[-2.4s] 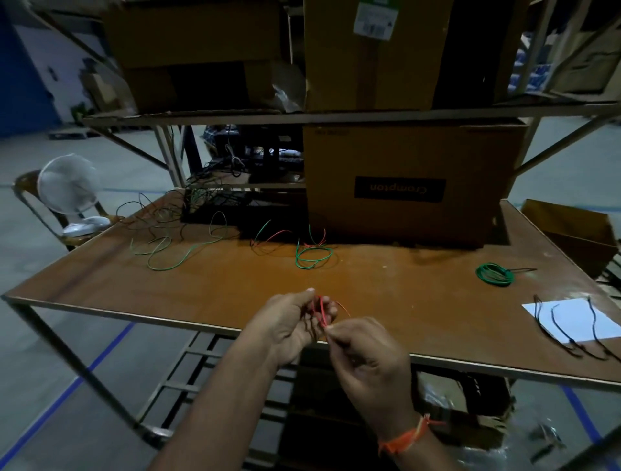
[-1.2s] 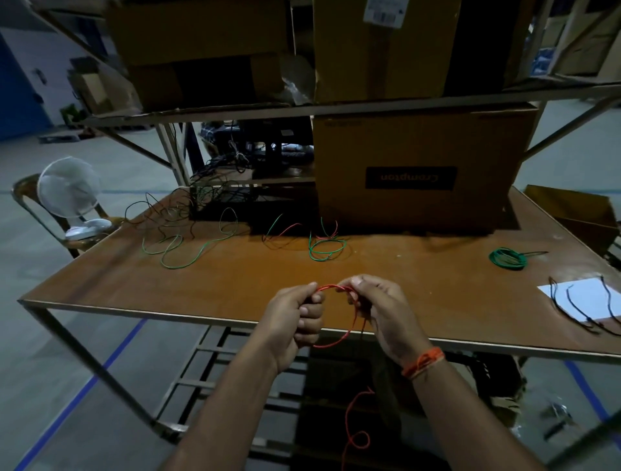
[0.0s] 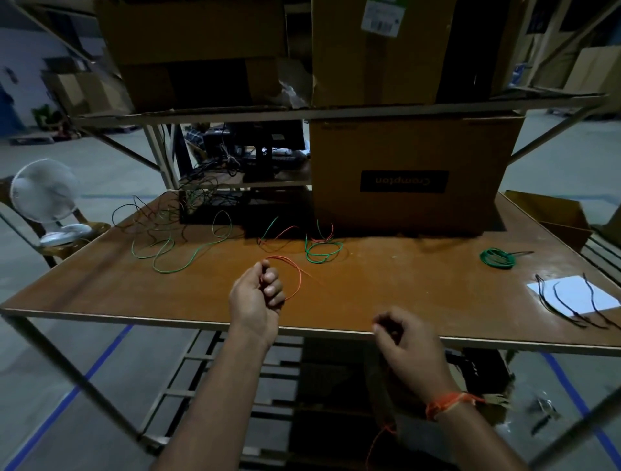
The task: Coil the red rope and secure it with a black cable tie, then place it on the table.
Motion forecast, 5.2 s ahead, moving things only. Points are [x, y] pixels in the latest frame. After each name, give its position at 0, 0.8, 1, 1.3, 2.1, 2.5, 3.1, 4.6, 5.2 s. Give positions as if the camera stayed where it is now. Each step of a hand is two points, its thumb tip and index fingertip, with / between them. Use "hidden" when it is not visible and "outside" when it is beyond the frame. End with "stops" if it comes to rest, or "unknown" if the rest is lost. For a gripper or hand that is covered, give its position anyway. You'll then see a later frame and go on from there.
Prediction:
red rope: [284, 278] [374, 304] [368, 302] [350, 301] [353, 307] [350, 308] [304, 285] [349, 319] [317, 313]
left hand: [261, 265]/[269, 265] [354, 270]/[367, 289] [347, 270]/[357, 288] [324, 277]/[337, 291] [330, 281]/[345, 295] [326, 285]/[332, 296] [280, 274]/[287, 279] [333, 302]/[341, 319] [297, 302]/[292, 308]
right hand: [374, 328]/[373, 327] [376, 276]/[383, 275] [375, 279]/[370, 281] [364, 287]/[349, 292] [366, 286]/[355, 279] [362, 289]/[351, 289] [385, 317]/[380, 315] [358, 284]/[368, 317] [372, 320]/[374, 319]

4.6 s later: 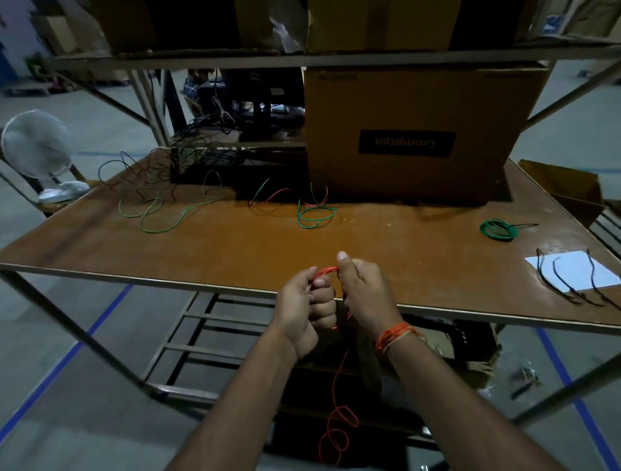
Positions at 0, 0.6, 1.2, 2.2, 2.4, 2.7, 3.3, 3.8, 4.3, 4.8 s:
red rope: [328, 286] [296, 279] [281, 259] [330, 307] [339, 321] [378, 326] [391, 344] [382, 343] [382, 350] [391, 350]
left hand: [314, 269]/[318, 286] [277, 267]/[269, 273] [265, 240]/[271, 247] [318, 269]/[312, 290] [333, 285]/[326, 305] [376, 293]/[373, 317] [405, 318]/[416, 350] [400, 316]/[412, 351] [381, 317]/[393, 348] [380, 303]/[386, 329]
right hand: [340, 251]/[348, 285] [354, 289]/[356, 288] [330, 316]/[332, 321] [360, 306]/[357, 306] [380, 349]/[373, 354] [395, 358]/[404, 375] [405, 353]/[407, 357] [417, 355]/[418, 368] [431, 381]/[427, 389] [401, 346]/[383, 321]

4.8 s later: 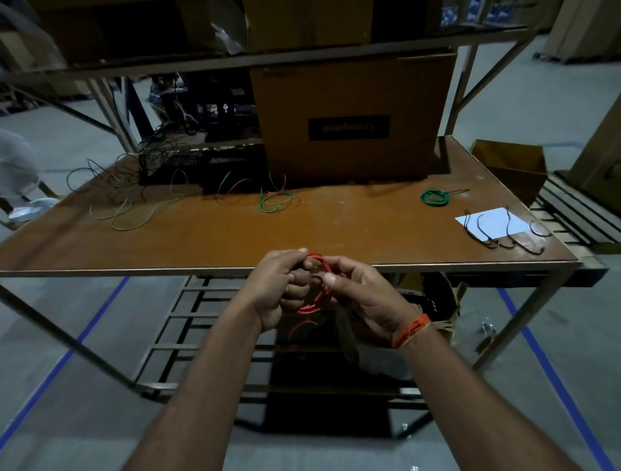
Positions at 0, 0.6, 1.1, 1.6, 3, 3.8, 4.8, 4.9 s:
red rope: [316, 284] [307, 262] [300, 256] [261, 231] [276, 250] [280, 228] [307, 207] [304, 201]
left hand: [305, 249]/[306, 265] [296, 230]/[297, 247] [277, 232]/[287, 248] [229, 216]/[241, 221] [251, 230]/[268, 241] [260, 206]/[259, 215] [280, 191]/[294, 199] [276, 184]/[291, 193]
right hand: [323, 279]/[314, 266] [316, 242]/[302, 247] [314, 232]/[306, 253] [332, 280]/[332, 276] [289, 234]/[288, 234] [313, 227]/[310, 228] [359, 233]/[357, 237] [349, 243]/[348, 248]

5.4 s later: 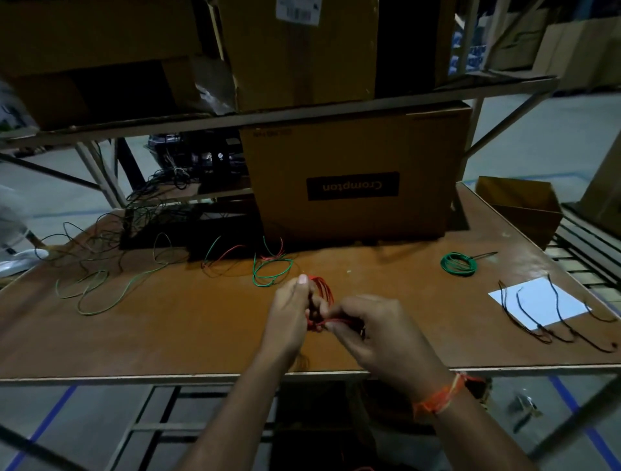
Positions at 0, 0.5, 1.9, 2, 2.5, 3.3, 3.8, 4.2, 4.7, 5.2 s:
red rope: [319, 301] [319, 314] [305, 342] [293, 346] [265, 361] [263, 354] [275, 305] [281, 300] [337, 332] [321, 316]
left hand: [305, 275]/[318, 298] [306, 277]/[316, 306] [293, 298]/[283, 327] [288, 301]/[278, 329] [262, 314]/[248, 342] [253, 311]/[249, 336] [245, 281]/[248, 292] [260, 274]/[274, 288] [331, 291]/[331, 323] [292, 282]/[300, 307]
right hand: [328, 324]/[325, 322] [324, 284]/[322, 282] [334, 422]/[340, 437] [329, 438]/outside [343, 417]/[318, 361] [276, 343]/[269, 349] [324, 360]/[322, 343] [339, 365]/[327, 364] [342, 308]/[343, 304] [342, 301]/[335, 303]

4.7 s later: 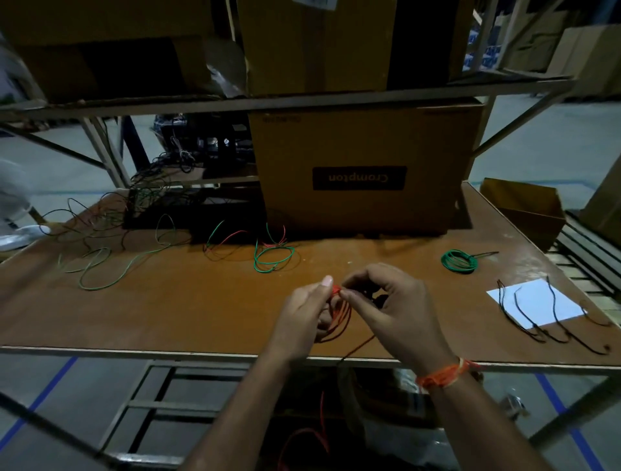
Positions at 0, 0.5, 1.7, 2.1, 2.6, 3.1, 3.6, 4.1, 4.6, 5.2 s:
red rope: [337, 316] [322, 301] [308, 301] [309, 307] [312, 309] [314, 316] [266, 287] [254, 294] [282, 325] [253, 326]
left hand: [333, 277]/[332, 307] [295, 266]/[302, 290] [291, 275]/[298, 291] [294, 279]/[301, 295] [300, 281]/[310, 300] [305, 286]/[314, 306] [240, 272]/[236, 279] [245, 271]/[259, 288] [274, 293]/[278, 321] [233, 289]/[230, 316]
right hand: [343, 293]/[345, 289] [344, 287]/[336, 289] [324, 286]/[318, 266] [321, 293]/[322, 275] [329, 292]/[329, 301] [334, 300]/[330, 311] [328, 329]/[325, 314] [298, 338]/[282, 338] [298, 291]/[297, 284] [267, 305]/[265, 293]

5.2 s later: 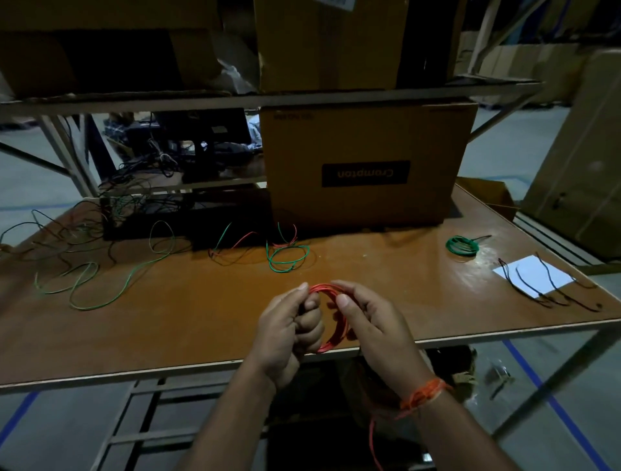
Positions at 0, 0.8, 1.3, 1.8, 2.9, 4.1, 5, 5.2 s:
red rope: [330, 317] [362, 336] [391, 369] [438, 407] [417, 378] [420, 364] [371, 323] [377, 315]
left hand: [305, 282]/[309, 308] [338, 303]/[349, 322] [339, 348]/[365, 359] [385, 372]/[415, 391] [389, 351]/[416, 380] [395, 320]/[403, 351] [339, 299]/[351, 312] [344, 293]/[358, 305]
right hand: [340, 295]/[330, 284] [381, 307]/[367, 297] [482, 441]/[472, 428] [524, 470]/[496, 457] [478, 395]/[455, 391] [444, 312]/[443, 317] [419, 326]/[419, 316] [413, 314]/[419, 306]

